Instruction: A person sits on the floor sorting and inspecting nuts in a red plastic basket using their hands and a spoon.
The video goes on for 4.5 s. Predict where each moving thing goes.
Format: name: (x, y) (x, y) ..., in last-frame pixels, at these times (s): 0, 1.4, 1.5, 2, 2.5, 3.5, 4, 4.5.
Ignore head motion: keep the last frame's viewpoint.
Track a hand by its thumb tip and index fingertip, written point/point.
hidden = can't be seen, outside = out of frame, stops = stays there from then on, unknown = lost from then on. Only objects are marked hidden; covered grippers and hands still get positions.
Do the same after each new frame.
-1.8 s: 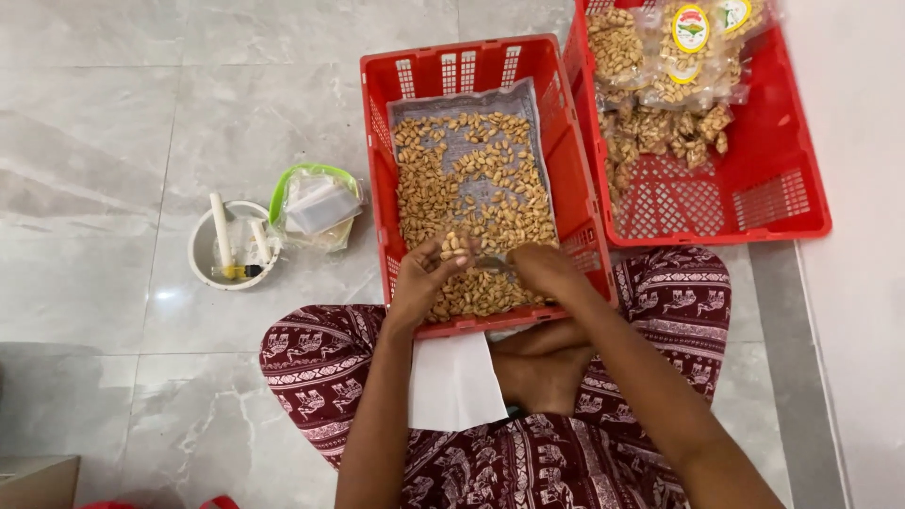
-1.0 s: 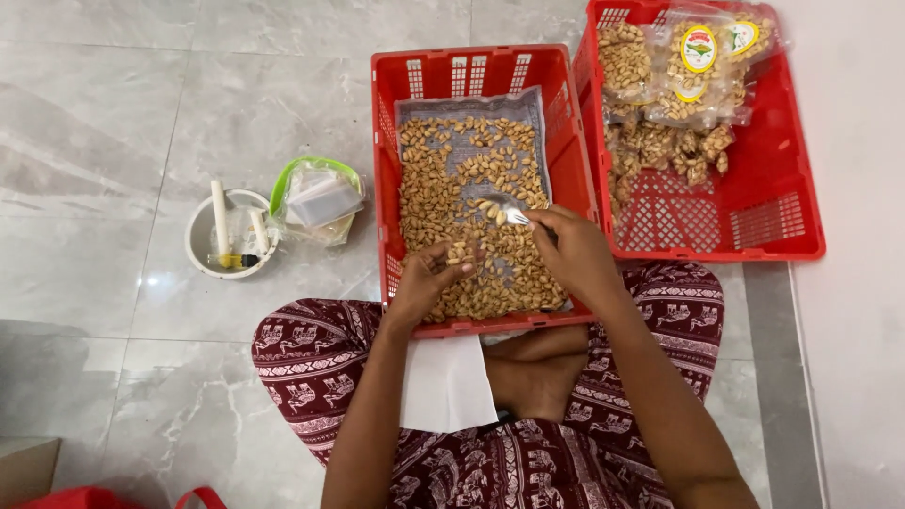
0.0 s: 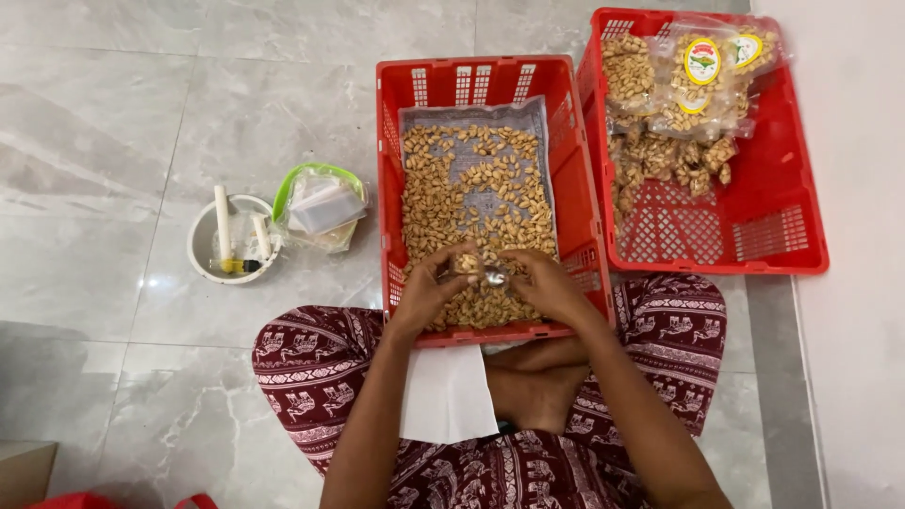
metal spoon: (503, 279) (555, 287) stops
small clear plastic bag of nuts: (467, 263) (461, 275) (459, 276) (460, 273) (473, 271) (474, 269) (477, 284) (473, 288)
left hand: (476, 287)/(473, 245) (461, 264)/(453, 264) (456, 260)/(447, 262) (459, 264)/(450, 263) (470, 276)/(463, 261) (483, 289)/(473, 262) (477, 275)/(474, 264) (471, 279)/(465, 273)
right hand: (510, 281)/(500, 254) (464, 292)/(460, 297) (468, 291)/(464, 301) (463, 291)/(467, 286) (472, 280)/(470, 285) (485, 262)/(482, 256) (478, 268)/(481, 260) (472, 273)/(473, 260)

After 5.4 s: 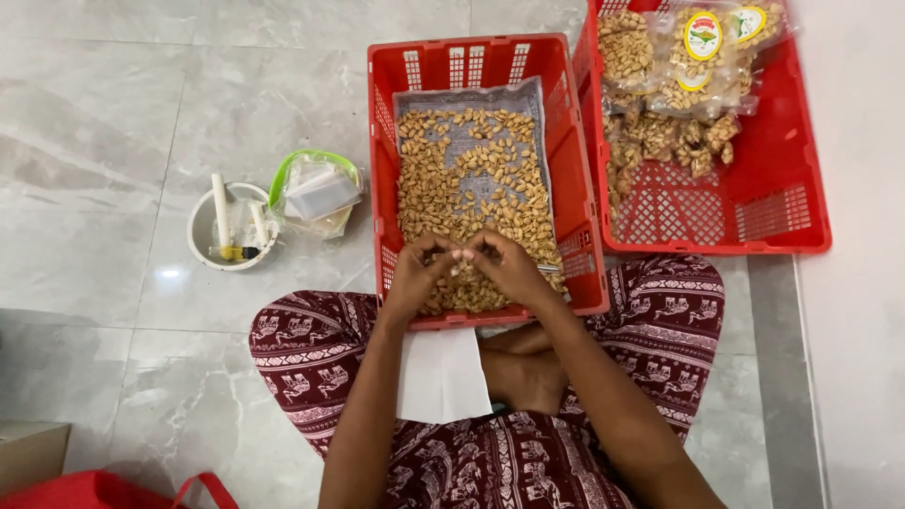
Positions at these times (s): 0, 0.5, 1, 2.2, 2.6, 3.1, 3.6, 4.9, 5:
small clear plastic bag of nuts: (461, 271) (467, 271) (467, 270) (466, 260) (466, 264) (465, 271) (466, 275) (466, 249) (471, 244)
left hand: (465, 259)/(461, 251) (463, 255)/(460, 248) (464, 249)/(463, 248) (461, 248)/(458, 247) (460, 249)/(456, 250) (464, 254)/(460, 253) (465, 252)/(461, 251) (461, 249)/(446, 237) (474, 254)/(453, 235)
right hand: (467, 252)/(467, 261) (472, 244)/(474, 252) (469, 252)/(476, 254) (469, 243)/(468, 225) (469, 245)/(468, 233) (463, 250)/(469, 250) (457, 254)/(458, 277) (458, 269)/(459, 233) (465, 261)/(463, 232)

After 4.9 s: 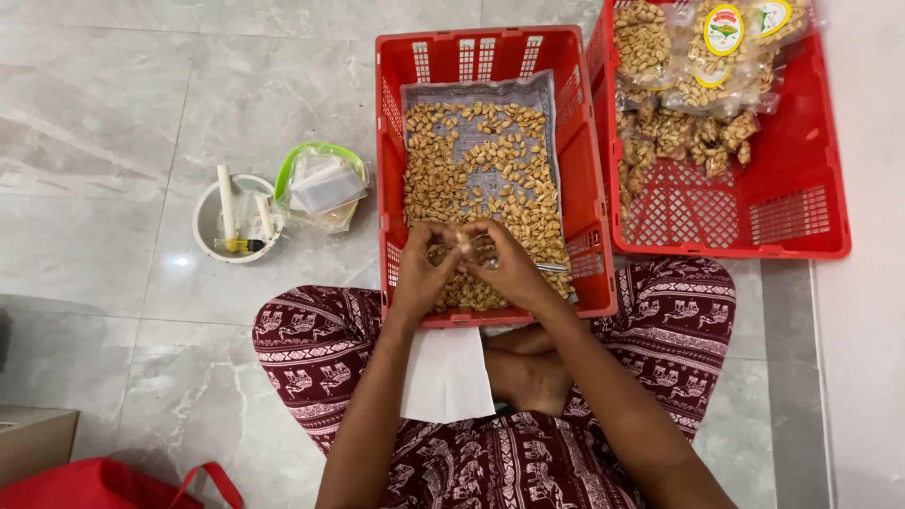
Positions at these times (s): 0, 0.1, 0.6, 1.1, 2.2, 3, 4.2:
small clear plastic bag of nuts: (468, 246) (473, 242) (471, 257) (471, 265) (472, 267) (474, 271) (554, 237)
left hand: (463, 246)/(448, 234) (476, 252)/(455, 232) (473, 251)/(465, 238) (470, 255)/(467, 247) (467, 255)/(464, 248) (467, 255)/(465, 247) (471, 254)/(477, 241)
right hand: (459, 267)/(462, 230) (467, 259)/(465, 229) (459, 262)/(453, 244) (469, 250)/(466, 242) (458, 278)/(460, 286) (475, 247)/(476, 243) (557, 233)/(557, 226)

